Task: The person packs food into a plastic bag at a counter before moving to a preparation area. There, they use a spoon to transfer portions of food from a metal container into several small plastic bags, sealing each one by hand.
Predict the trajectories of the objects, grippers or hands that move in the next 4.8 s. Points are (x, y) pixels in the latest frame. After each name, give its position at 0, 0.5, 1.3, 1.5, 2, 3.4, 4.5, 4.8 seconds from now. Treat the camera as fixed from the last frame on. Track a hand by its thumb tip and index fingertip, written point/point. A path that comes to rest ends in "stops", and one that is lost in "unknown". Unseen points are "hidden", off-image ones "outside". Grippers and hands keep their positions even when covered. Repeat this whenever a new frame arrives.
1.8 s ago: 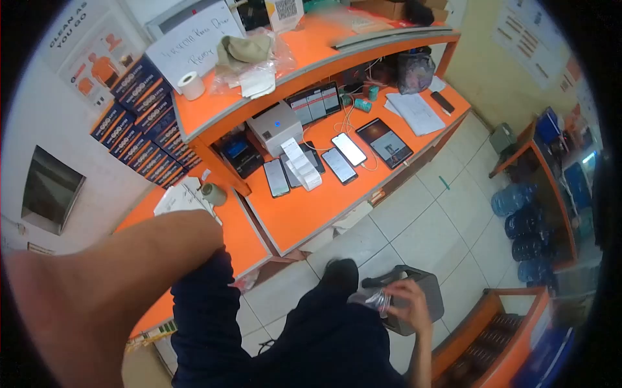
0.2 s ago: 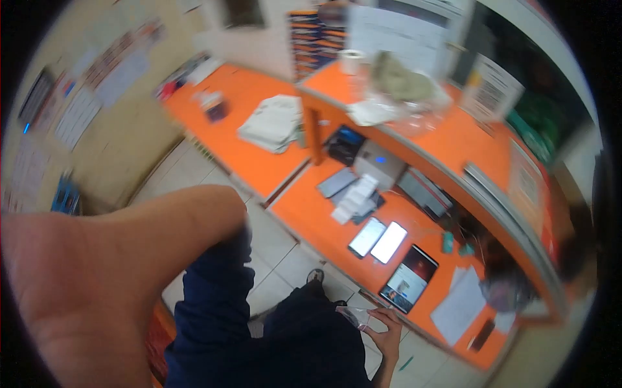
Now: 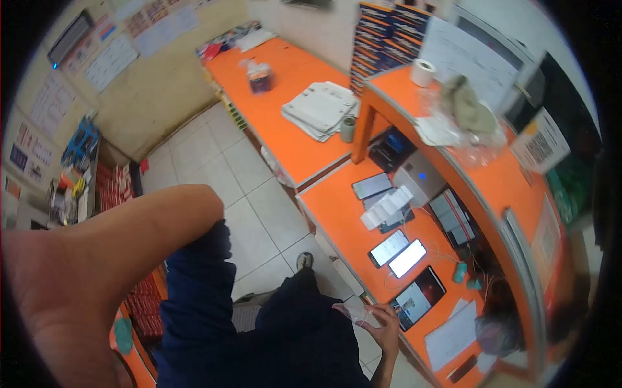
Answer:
orange and navy food box in a clear plastic bag: (259, 80) (259, 80) (262, 84) (256, 88) (251, 89) (230, 132) (261, 11) outside
small clear zip bag: hidden (264, 188) (244, 102) (237, 91) (218, 91) (236, 183) hidden hidden

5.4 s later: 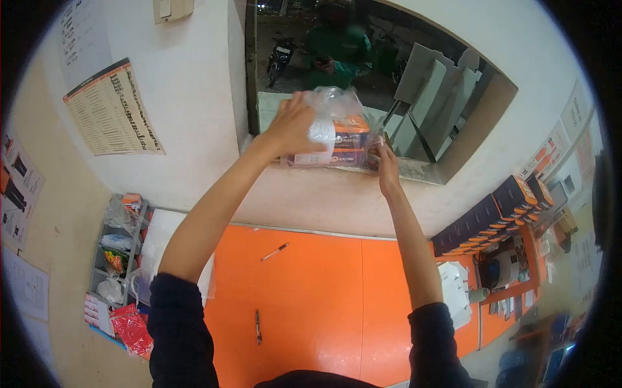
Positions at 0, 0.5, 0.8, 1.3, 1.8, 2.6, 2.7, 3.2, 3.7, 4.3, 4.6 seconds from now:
small clear zip bag: (375, 147) outside outside outside hidden hidden hidden hidden hidden hidden hidden
left hand: (323, 146)/(317, 103) outside/(305, 376) outside outside unknown
right hand: (378, 142)/(369, 143) outside outside outside unknown

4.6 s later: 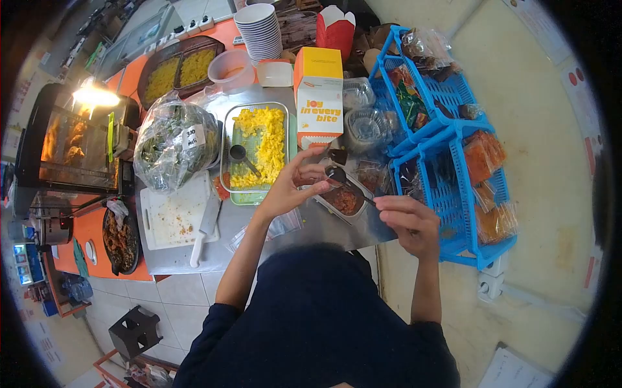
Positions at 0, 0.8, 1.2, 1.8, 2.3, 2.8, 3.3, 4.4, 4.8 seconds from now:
small clear zip bag: (314, 178) (336, 180) (336, 183) (344, 211) (342, 236) (337, 246) (324, 248) (327, 229) (327, 229)
small clear zip bag: hidden hidden hidden hidden hidden hidden hidden (307, 225) (317, 235)
black long-handled spoon: (362, 191) (386, 196) (382, 199) (369, 201) (359, 203) stops
left hand: (325, 187)/(322, 149) (338, 191)/(330, 151) (335, 192)/(331, 162) (332, 200)/(337, 197) (334, 231)/(337, 225) (333, 246)/(335, 243) (320, 248)/(321, 244) (306, 234)/(318, 222) (320, 244)/(318, 240)
right hand: (383, 219)/(384, 212) (422, 225)/(422, 221) (405, 205)/(404, 198) (357, 211)/(359, 205) (353, 231)/(357, 228) (343, 248)/(345, 244) (329, 247)/(330, 243) (321, 238)/(321, 230) (325, 242)/(325, 236)

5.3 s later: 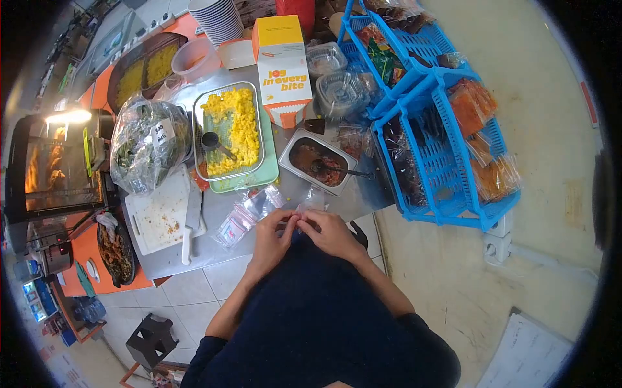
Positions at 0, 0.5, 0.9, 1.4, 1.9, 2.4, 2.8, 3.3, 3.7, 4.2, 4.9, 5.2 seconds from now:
small clear zip bag: (294, 221) (296, 222) (301, 203) (300, 214) (290, 227) (284, 200) (285, 187) (288, 189) (289, 191) (285, 189) (291, 163) (294, 155)
black long-handled spoon: (341, 171) (341, 171) (341, 171) (341, 171) (341, 171) (325, 174) (335, 172) (331, 173) (331, 171) (330, 165) (364, 154) (364, 153)
left hand: (296, 218)/(297, 214) (292, 219)/(292, 213) (296, 203)/(290, 202) (300, 219)/(295, 200) (296, 233)/(299, 215) (291, 205)/(292, 196) (290, 186)/(285, 177) (293, 189)/(287, 179) (296, 192)/(291, 182) (291, 191)/(287, 179) (292, 173)/(290, 154) (300, 164)/(297, 141)
right hand: (299, 225)/(302, 224) (296, 235)/(301, 232) (310, 202)/(313, 204) (305, 215)/(303, 191) (351, 189)/(347, 198) (326, 185)/(325, 178) (342, 172)/(338, 170) (341, 181)/(339, 176) (355, 172)/(347, 170) (353, 166)/(344, 164) (411, 158)/(401, 155) (411, 154)/(400, 147)

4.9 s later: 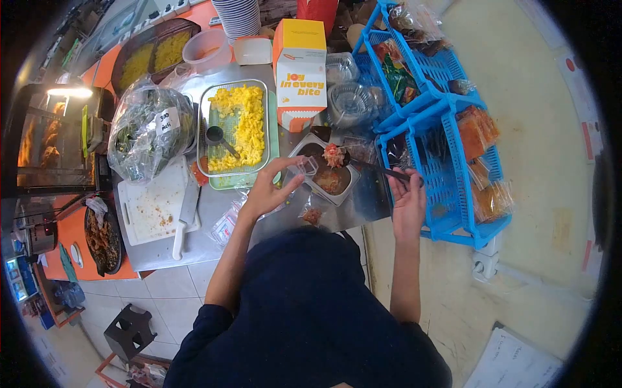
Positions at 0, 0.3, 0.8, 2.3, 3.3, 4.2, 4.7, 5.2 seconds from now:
small clear zip bag: (302, 169) (309, 162) (318, 160) (309, 184) (298, 214) hidden hidden hidden
small clear zip bag: hidden hidden hidden hidden hidden (264, 205) (273, 200) (289, 205)
black long-handled spoon: (371, 167) (377, 168) (358, 177) hidden (342, 186) stops
left hand: (302, 178)/(302, 159) (313, 171)/(312, 148) (312, 166)/(317, 144) (289, 168)/(307, 170) (293, 217)/(293, 212) (268, 210)/(266, 207) (277, 206)/(278, 200) (289, 207)/(286, 201)
right hand: (416, 176)/(407, 171) (423, 174)/(413, 166) (388, 220)/(389, 211) (322, 180)/(324, 171) (302, 219)/(305, 214) (305, 216)/(302, 207) (287, 211)/(288, 199) (293, 206)/(293, 201)

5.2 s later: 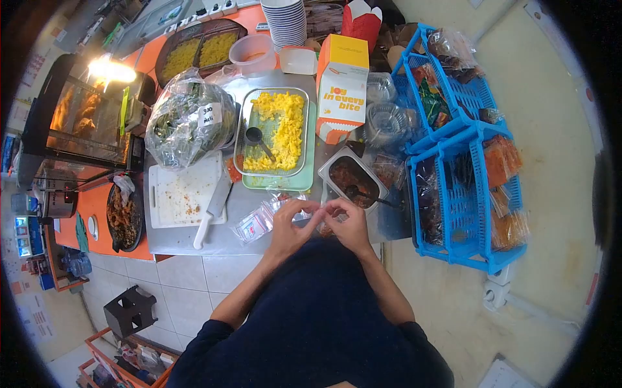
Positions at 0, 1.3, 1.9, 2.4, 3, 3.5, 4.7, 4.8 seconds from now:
small clear zip bag: (319, 210) (325, 201) (319, 178) (319, 211) (316, 226) (320, 228) (321, 203) (319, 202)
black long-handled spoon: (373, 198) (373, 198) (373, 198) (373, 198) (373, 198) (373, 198) (366, 186) (369, 185)
left hand: (320, 212)/(317, 206) (317, 201)/(316, 195) (326, 190)/(319, 185) (300, 208)/(302, 204) (320, 242)/(324, 215) (327, 242)/(333, 219) (328, 213)/(319, 183) (325, 212)/(318, 183)
right hand: (322, 212)/(323, 207) (320, 217)/(326, 218) (327, 192)/(328, 175) (327, 226)/(329, 199) (327, 234)/(324, 216) (360, 232)/(369, 232) (390, 191)/(383, 186) (395, 192)/(387, 188)

